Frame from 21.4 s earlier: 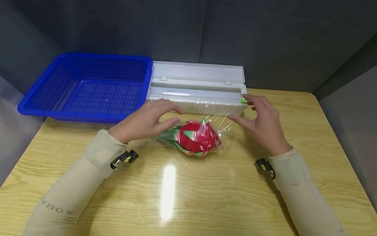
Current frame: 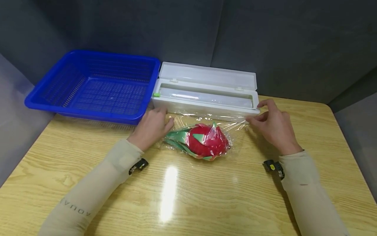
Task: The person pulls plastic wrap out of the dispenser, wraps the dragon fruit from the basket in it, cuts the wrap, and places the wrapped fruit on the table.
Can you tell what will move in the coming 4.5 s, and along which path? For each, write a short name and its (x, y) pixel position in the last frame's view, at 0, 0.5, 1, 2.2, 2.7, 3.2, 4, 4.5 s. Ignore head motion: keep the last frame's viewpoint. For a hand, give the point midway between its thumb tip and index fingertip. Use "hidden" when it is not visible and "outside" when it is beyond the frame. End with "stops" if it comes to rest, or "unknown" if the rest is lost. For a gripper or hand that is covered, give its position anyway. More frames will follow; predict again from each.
clear plastic wrap sheet: (204, 132) (204, 133) (204, 134) (204, 135) (203, 136) (203, 138) stops
left hand: (175, 120) (176, 117) (177, 115) (182, 117) (182, 118) (186, 129) (197, 132) (197, 128)
right hand: (255, 114) (252, 120) (252, 120) (247, 120) (244, 121) (238, 125) (231, 135) (225, 140)

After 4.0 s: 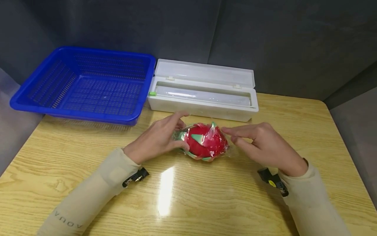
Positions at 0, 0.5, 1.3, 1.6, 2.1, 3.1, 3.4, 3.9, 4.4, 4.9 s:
right hand: (230, 135) (225, 141) (228, 144) (226, 148) (220, 150) (217, 129) (212, 131) (206, 138) (207, 140) unknown

